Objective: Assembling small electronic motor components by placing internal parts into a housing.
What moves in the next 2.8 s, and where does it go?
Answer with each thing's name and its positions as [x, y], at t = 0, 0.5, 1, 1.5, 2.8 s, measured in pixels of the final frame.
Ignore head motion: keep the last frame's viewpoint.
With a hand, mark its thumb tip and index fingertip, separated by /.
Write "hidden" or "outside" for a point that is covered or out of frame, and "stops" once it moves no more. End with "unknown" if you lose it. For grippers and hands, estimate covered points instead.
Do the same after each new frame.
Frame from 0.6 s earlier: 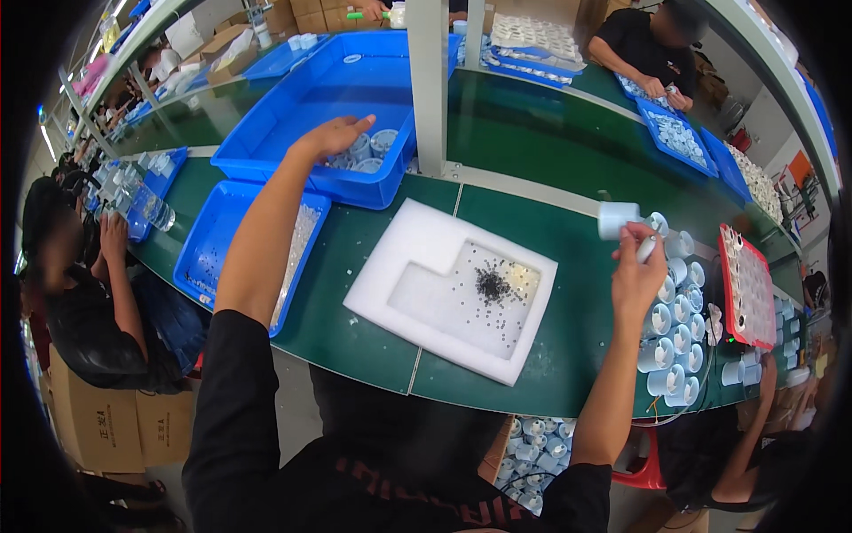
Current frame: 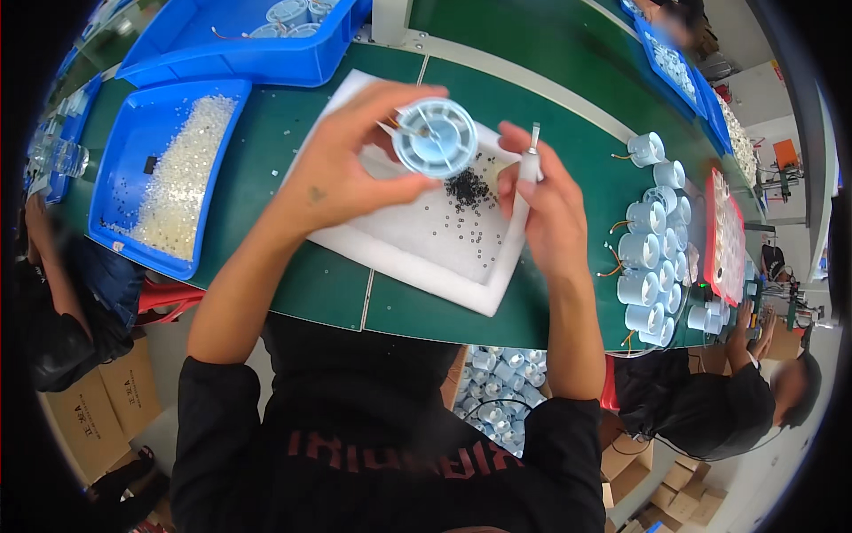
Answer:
light blue motor housing: [434, 137] [384, 104] [387, 105] stops
white pen-shaped tool with metal tip: [530, 163] [569, 150] [560, 211] [549, 209] [532, 186]
left hand: [421, 186]/[439, 103] [395, 124]/[390, 81] [393, 115]/[390, 82] [393, 113]/[390, 83] [399, 117]/[393, 87]
right hand: [516, 168]/[511, 129] [555, 153]/[524, 138] [515, 218]/[529, 215] [512, 219]/[523, 203] [522, 187]/[542, 156]

